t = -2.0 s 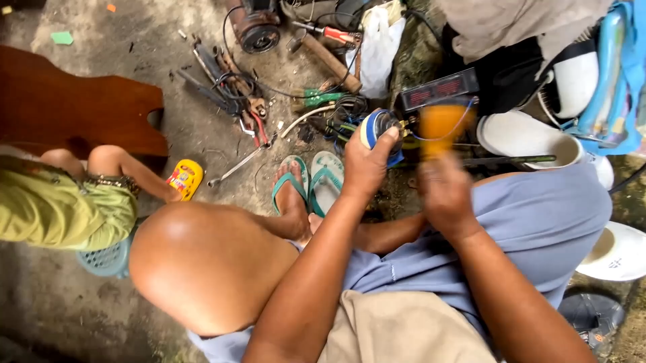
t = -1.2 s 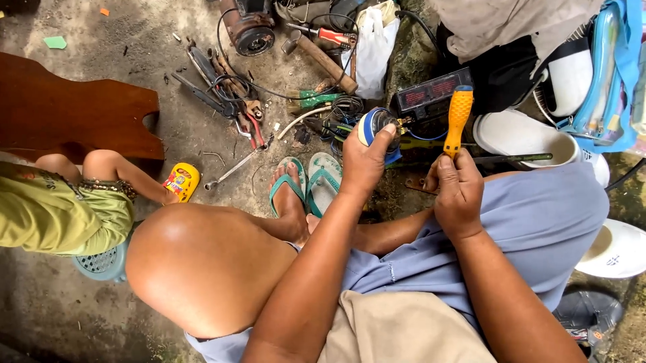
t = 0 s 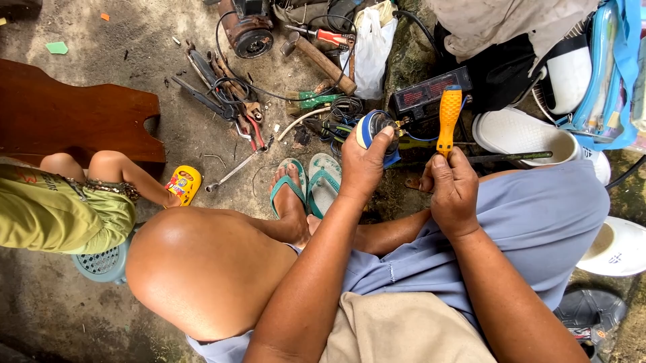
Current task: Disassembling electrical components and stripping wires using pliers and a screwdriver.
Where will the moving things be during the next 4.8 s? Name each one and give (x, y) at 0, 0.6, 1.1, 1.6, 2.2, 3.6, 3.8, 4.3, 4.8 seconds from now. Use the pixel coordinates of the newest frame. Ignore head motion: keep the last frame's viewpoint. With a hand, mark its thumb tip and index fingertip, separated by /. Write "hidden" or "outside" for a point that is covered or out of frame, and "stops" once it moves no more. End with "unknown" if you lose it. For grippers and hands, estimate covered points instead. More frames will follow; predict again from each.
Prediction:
yellow-handled screwdriver: (448, 123) (447, 123) (411, 131) (443, 124) (455, 122) (452, 125) (452, 125) (451, 126) (460, 124)
right hand: (442, 154)/(425, 169) (440, 155)/(424, 168) (416, 160)/(409, 172) (440, 156)/(423, 167) (449, 154)/(431, 158) (444, 151)/(440, 144) (445, 151)/(440, 145) stops

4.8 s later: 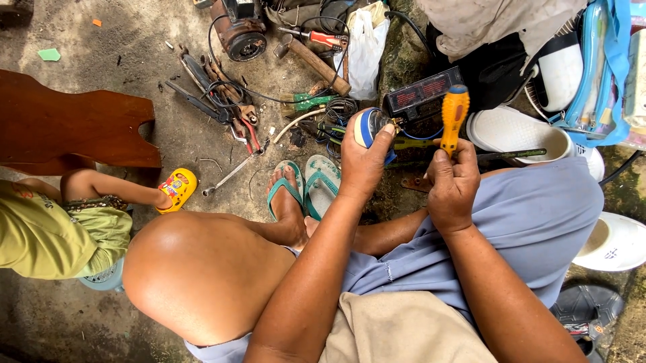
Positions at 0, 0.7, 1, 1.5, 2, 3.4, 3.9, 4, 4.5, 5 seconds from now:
yellow-handled screwdriver: (452, 122) (501, 118) (496, 119) (487, 121) (478, 121) (467, 121) stops
right hand: (443, 151)/(436, 144) (459, 139)/(472, 139) (454, 141)/(466, 140) (449, 143)/(458, 142) (442, 142)/(450, 142) (435, 144)/(441, 144) stops

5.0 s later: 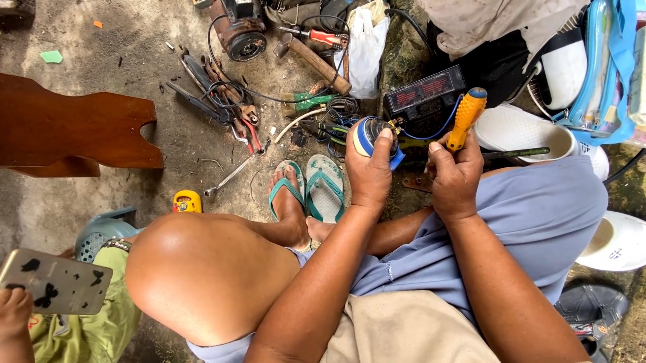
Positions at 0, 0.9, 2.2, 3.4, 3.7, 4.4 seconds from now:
yellow-handled screwdriver: (464, 121) (462, 121) (459, 121) (436, 140) (439, 141) (424, 139)
round blue and cream electrical component with wire: (374, 139) (376, 139) (376, 137) (385, 154) (387, 155) (380, 148)
left hand: (385, 131)/(368, 120) (386, 131)/(369, 120) (388, 131)/(370, 119) (382, 145)/(380, 127) (380, 148)/(378, 129) (355, 134)/(371, 122)
right hand: (435, 142)/(439, 145) (433, 142)/(438, 145) (430, 142)/(435, 144) (410, 150)/(407, 149) (405, 151)/(405, 151) (402, 145)/(399, 140)

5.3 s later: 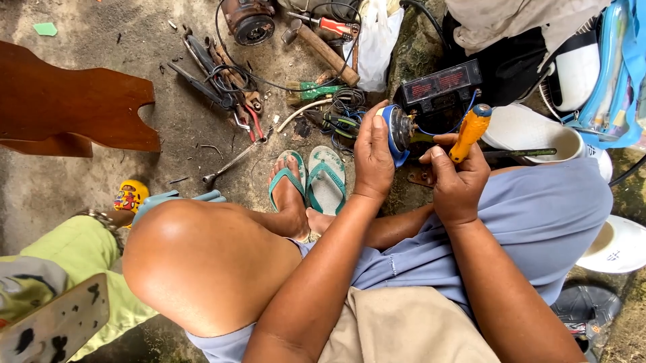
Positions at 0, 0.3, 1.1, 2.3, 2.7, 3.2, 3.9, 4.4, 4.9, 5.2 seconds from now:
yellow-handled screwdriver: (469, 134) (469, 134) (449, 127) (442, 125) (447, 124) (529, 89) (514, 84) stops
left hand: (381, 118)/(392, 100) (379, 120)/(390, 101) (379, 115)/(389, 100) (379, 114)/(389, 98) (379, 115)/(389, 100) (374, 114)/(387, 104) (370, 112)/(390, 105) stops
right hand: (439, 148)/(439, 141) (439, 147)/(439, 140) (443, 148)/(452, 130) (438, 146)/(438, 131) (442, 144)/(442, 132) (491, 107)/(497, 99) (483, 100)/(486, 84) stops

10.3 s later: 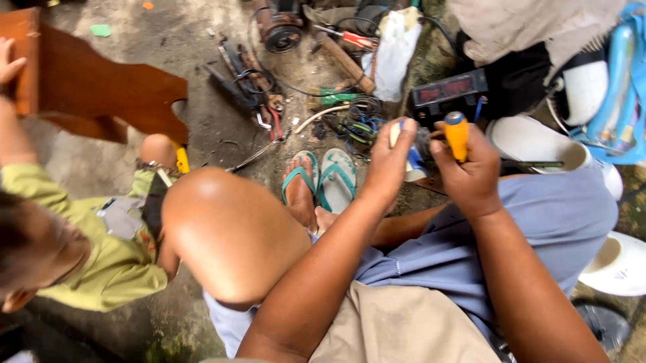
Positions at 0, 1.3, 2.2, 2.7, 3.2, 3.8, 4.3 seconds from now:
yellow-handled screwdriver: (457, 138) (497, 159) (479, 114) (546, 181) (507, 247) (490, 251) (539, 220)
round blue and cream electrical component with wire: (412, 149) (425, 160) (435, 149) (440, 158) (435, 160) (432, 159) (429, 154)
left hand: (407, 120)/(404, 120) (399, 122)/(420, 141) (458, 174)/(446, 137) (427, 158)/(432, 124) (429, 139)/(429, 124) (431, 135)/(433, 123) (434, 133)/(428, 120)
right hand: (437, 139)/(438, 129) (501, 172)/(496, 147) (461, 127)/(451, 127) (515, 171)/(527, 158) (478, 222)/(493, 217) (464, 230)/(468, 219) (501, 194)/(495, 197)

